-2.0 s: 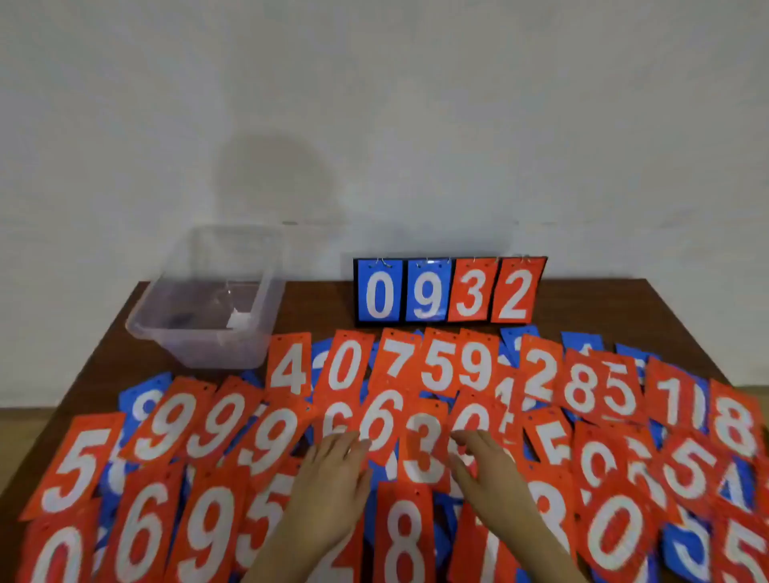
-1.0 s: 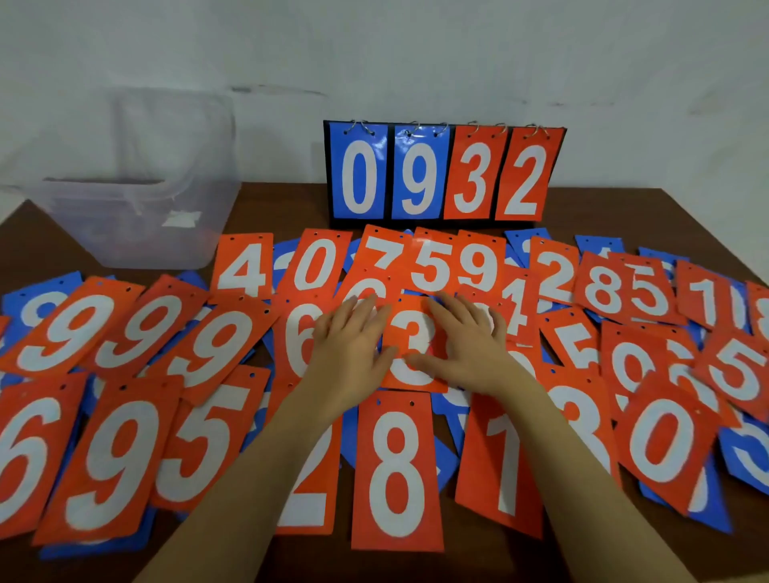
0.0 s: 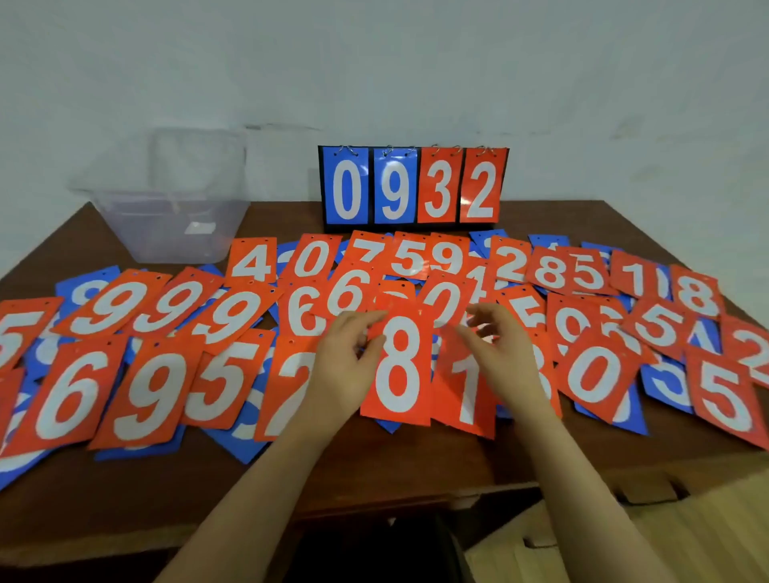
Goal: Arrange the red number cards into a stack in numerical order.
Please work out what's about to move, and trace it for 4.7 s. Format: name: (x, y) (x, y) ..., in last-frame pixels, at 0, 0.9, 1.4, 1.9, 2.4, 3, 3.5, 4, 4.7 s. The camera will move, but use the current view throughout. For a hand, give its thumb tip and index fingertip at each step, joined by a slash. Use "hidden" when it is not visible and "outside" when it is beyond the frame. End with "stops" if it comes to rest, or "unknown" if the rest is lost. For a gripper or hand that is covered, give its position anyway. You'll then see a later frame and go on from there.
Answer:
red 8 card: (399, 363) (390, 340) hidden hidden hidden hidden hidden hidden hidden
red 1 card: (465, 380) (440, 346) (397, 309) (374, 300) hidden hidden hidden hidden hidden
red 0 card: (441, 303) (441, 303) (442, 303) (443, 299) (363, 349) (329, 322) (319, 324) hidden hidden
red 3 card: (395, 292) (395, 292) (395, 292) (395, 292) (395, 306) (395, 319) (414, 305) (338, 338) (307, 321)
stack of red number cards: hidden hidden (395, 307) (373, 298) (359, 346) (327, 318) (318, 320) (329, 333) (301, 315)
left hand: (383, 330)/(385, 303) (381, 324)/(381, 290) (380, 287)/(371, 254) (359, 281)/(353, 247) (352, 323)/(325, 280) (317, 296)/(289, 257) (308, 303)/(286, 263) (318, 311)/(284, 266) (287, 294)/(253, 260)
right hand: (454, 321)/(462, 305) (467, 299)/(472, 282) (459, 275)/(472, 266) (477, 258)/(476, 246) (390, 295)/(386, 283) (389, 293)/(402, 274) (432, 257)/(433, 243) (357, 283)/(359, 270) (354, 296)/(386, 272)

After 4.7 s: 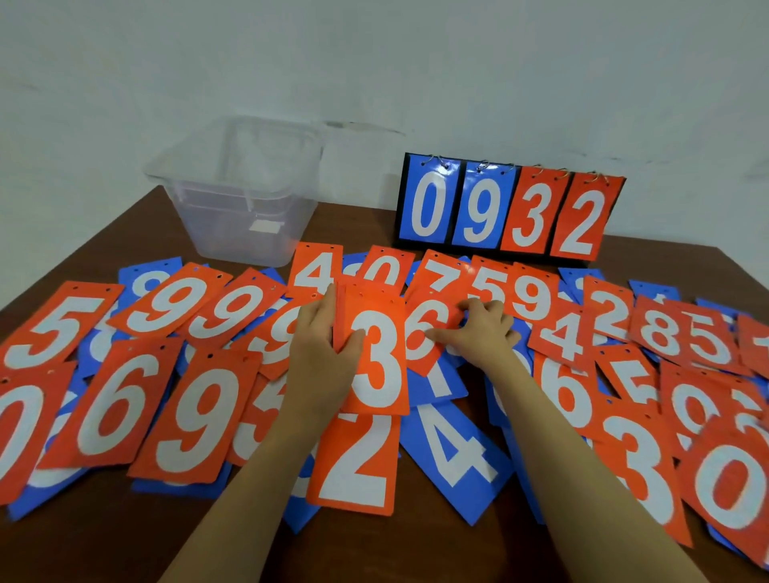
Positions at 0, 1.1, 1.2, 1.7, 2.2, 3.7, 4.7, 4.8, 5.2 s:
red 6 card: (427, 328) (352, 434) (332, 439) (283, 432) (293, 417) hidden hidden hidden hidden
red 2 card: (357, 457) hidden hidden (365, 431) (406, 421) (306, 376) hidden hidden hidden
red 6 card: (368, 337) (368, 337) (368, 337) (368, 337) (368, 337) (387, 334) (387, 340) (384, 340) (389, 331)
red 9 card: (276, 334) (276, 334) (276, 334) (276, 334) hidden hidden (301, 327) (306, 324) (314, 304)
stack of red number cards: (371, 350) (345, 428) (334, 429) (282, 423) (294, 409) (304, 378) (387, 343) (385, 342) (388, 334)
left hand: (360, 324)/(327, 278) (320, 395)/(291, 334) (311, 397)/(275, 335) (268, 391)/(223, 335) (275, 378)/(247, 322) (277, 349)/(245, 306) (311, 323)/(291, 288) (317, 325)/(295, 287) (300, 289)/(305, 257)
right hand: (425, 328)/(462, 303) (393, 367)/(408, 338) (369, 365)/(382, 334) (366, 396)/(390, 370) (435, 350)/(442, 325) (418, 325)/(433, 302) (406, 322)/(424, 294) (404, 321)/(420, 293) (410, 318)/(432, 286)

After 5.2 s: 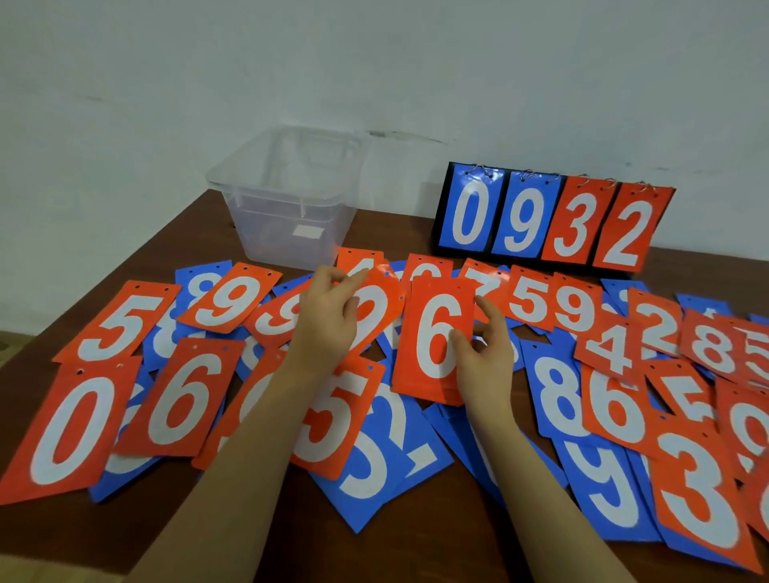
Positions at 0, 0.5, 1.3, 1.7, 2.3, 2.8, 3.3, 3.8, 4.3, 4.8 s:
red 6 card: (436, 338) (472, 352) hidden hidden hidden hidden hidden hidden hidden hidden
red 9 card: (369, 309) (429, 368) (459, 435) (463, 421) (467, 415) hidden hidden hidden hidden hidden
red 5 card: (333, 417) (351, 410) (379, 398) (372, 397) (364, 372) (414, 384) (390, 402) (394, 403) hidden hidden
red 9 card: (245, 406) (245, 406) (245, 406) (245, 406) (245, 406) (245, 406) (271, 403) (300, 413) (339, 417) (309, 417)
red 6 card: (183, 398) (183, 398) (183, 398) (183, 398) (183, 398) (183, 398) (183, 398) (183, 398) (183, 398) (196, 387)
stack of red number cards: (435, 340) (443, 348) (453, 393) (453, 388) (457, 378) (428, 383) (388, 402) (391, 402) (359, 398) (324, 401)
left hand: (352, 294)/(358, 263) (398, 301)/(389, 261) (395, 393)/(370, 348) (400, 384)/(364, 327) (351, 325)/(348, 277) (396, 332)/(375, 283) (301, 401)/(273, 365) (293, 366)/(275, 322) (329, 368)/(301, 329) (233, 390)/(198, 355)
right hand: (458, 325)/(479, 294) (472, 328)/(493, 291) (477, 372)/(500, 336) (477, 369)/(496, 334) (485, 361)/(508, 328) (453, 360)/(473, 320) (414, 380)/(436, 340) (416, 379)/(440, 338) (376, 375)/(403, 330) (351, 378)/(374, 335)

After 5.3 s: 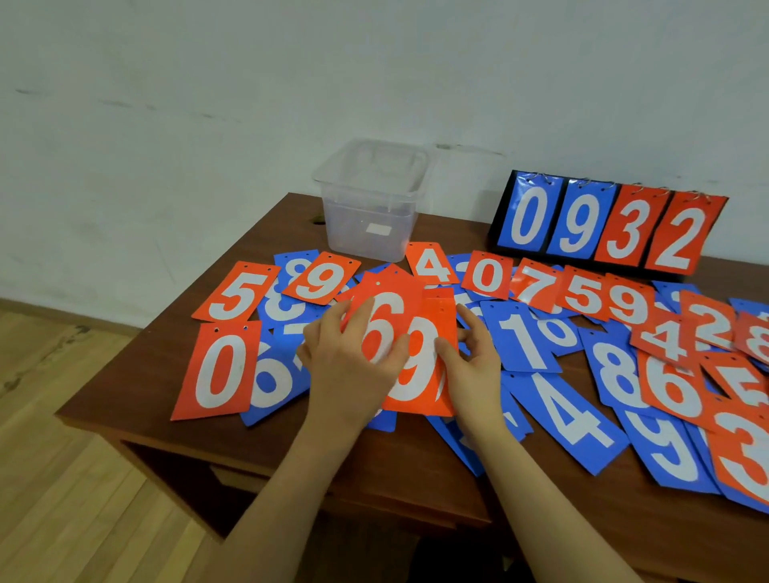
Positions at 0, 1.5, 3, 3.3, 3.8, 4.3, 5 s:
red 6 card: (379, 325) (454, 310) hidden hidden hidden hidden hidden
red 9 card: hidden (391, 285) (454, 329) (445, 327) (446, 310) hidden hidden
red 9 card: (322, 279) (322, 279) (373, 300) (376, 303) (391, 263) (427, 319) (349, 355)
red 0 card: (219, 370) (219, 370) (219, 370) (219, 370) (219, 370) (219, 370) (230, 359)
stack of red number cards: (421, 353) (451, 315) (453, 330) (443, 327) (445, 309) (431, 324) (348, 358)
left hand: (403, 337)/(365, 299) (378, 274)/(373, 249) (384, 309)/(370, 288) (381, 308)/(363, 282) (383, 264)/(372, 232) (396, 304)/(376, 279) (244, 351)/(212, 328)
right hand: (442, 334)/(457, 303) (473, 294)/(495, 272) (475, 307)/(493, 282) (465, 305)/(481, 279) (468, 286)/(485, 260) (451, 301)/(471, 269) (372, 326)/(386, 297)

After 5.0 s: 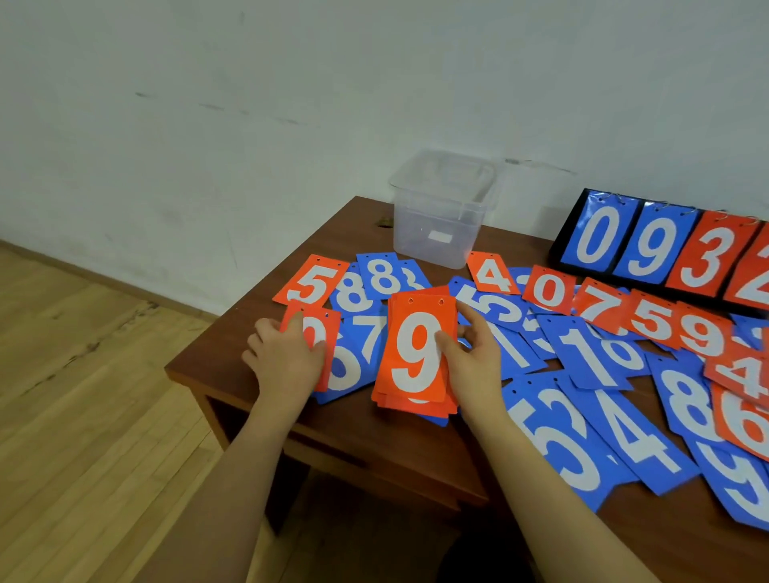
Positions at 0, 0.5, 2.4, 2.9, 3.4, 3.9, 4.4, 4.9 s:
red 9 card: (417, 350) (441, 342) hidden hidden hidden hidden hidden hidden
red 0 card: (310, 340) (402, 320) (457, 325) hidden hidden hidden hidden hidden
red 5 card: (311, 281) (311, 281) (414, 280) (503, 313) (526, 296) (512, 319) (518, 314) (528, 303)
red 7 card: (600, 304) (600, 304) (600, 304) (600, 304) (611, 293) (569, 325) (567, 334) (618, 295)
stack of red number cards: (417, 352) (432, 342) (460, 327) (511, 318) (532, 289) (521, 313) (529, 308) (540, 297)
left hand: (321, 334)/(294, 310) (389, 297)/(377, 265) (414, 297)/(396, 273) (503, 306)/(480, 274) (527, 284)/(505, 245) (512, 306)/(496, 268) (520, 300)/(501, 267) (532, 295)/(514, 257)
right hand: (443, 324)/(457, 299) (462, 316)/(477, 287) (494, 304)/(509, 280) (537, 297)/(560, 273) (590, 283)/(596, 266) (588, 330)/(583, 323) (571, 332)/(601, 322) (656, 285)/(677, 278)

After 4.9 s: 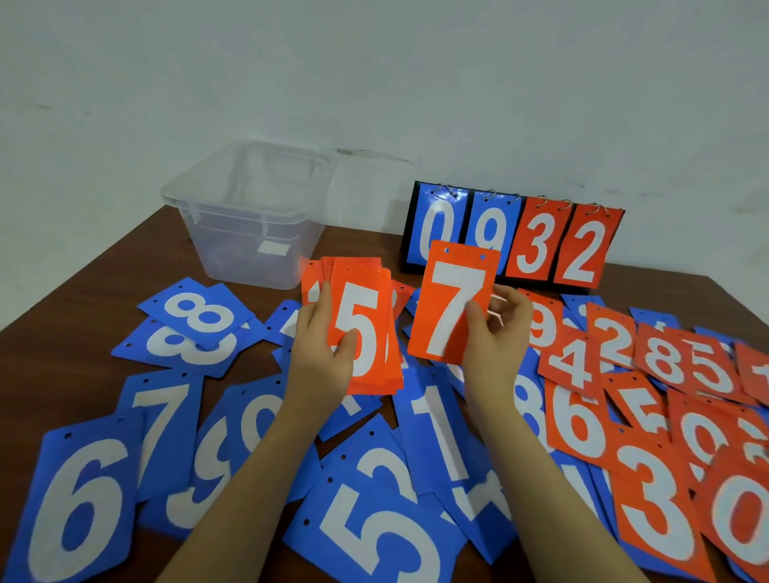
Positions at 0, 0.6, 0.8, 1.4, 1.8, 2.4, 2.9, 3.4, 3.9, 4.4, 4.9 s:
red 7 card: (453, 302) (330, 331) (325, 314) (326, 319) (324, 315) (319, 307) hidden hidden hidden hidden hidden
red 0 card: (387, 299) (387, 299) (378, 304) (379, 302) (379, 299) (375, 294) (289, 313) (287, 309) (346, 306) hidden hidden
red 4 card: (312, 280) hidden hidden hidden hidden hidden (328, 286) (338, 282) (402, 280) (465, 347) (478, 387)
stack of red number cards: (361, 326) (330, 328) (324, 313) (326, 318) (325, 315) (322, 306) (284, 309) (282, 306) (344, 303) (453, 349) (473, 389)
left hand: (350, 325)/(324, 281) (316, 323)/(280, 286) (308, 306)/(276, 270) (312, 313)/(289, 279) (311, 308)/(287, 276) (309, 301)/(287, 266) (270, 304)/(231, 273) (268, 302)/(232, 271) (331, 295)/(304, 255) (432, 336)/(406, 286) (451, 374)/(425, 328)
right hand: (476, 295)/(496, 284) (389, 303)/(397, 294) (379, 299)/(403, 289) (387, 293)/(421, 285) (387, 292)/(400, 270) (399, 268)/(407, 247) (344, 276)/(352, 281) (346, 285)/(359, 276) (424, 291)/(439, 273) (521, 352)/(525, 340) (531, 418)/(517, 403)

